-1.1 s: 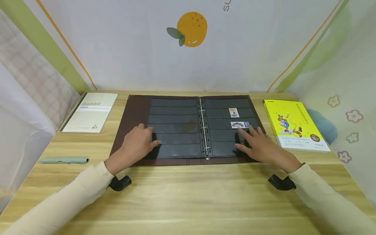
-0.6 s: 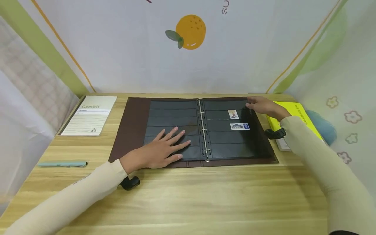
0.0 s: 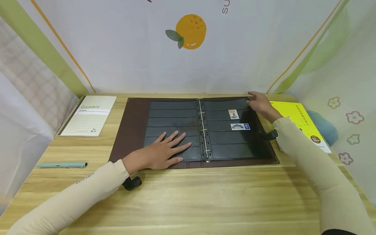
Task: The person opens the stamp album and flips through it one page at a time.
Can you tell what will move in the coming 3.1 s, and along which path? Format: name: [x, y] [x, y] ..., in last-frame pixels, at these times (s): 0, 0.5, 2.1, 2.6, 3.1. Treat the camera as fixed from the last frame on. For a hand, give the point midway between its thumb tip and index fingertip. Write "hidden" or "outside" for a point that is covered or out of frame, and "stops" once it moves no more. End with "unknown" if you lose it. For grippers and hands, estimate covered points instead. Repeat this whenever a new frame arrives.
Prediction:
black album page with two pale stamps: [231, 129] [232, 129] [234, 128] [234, 118] [230, 111]
right hand: [249, 96] [252, 96] [257, 117] [260, 99] [255, 90]

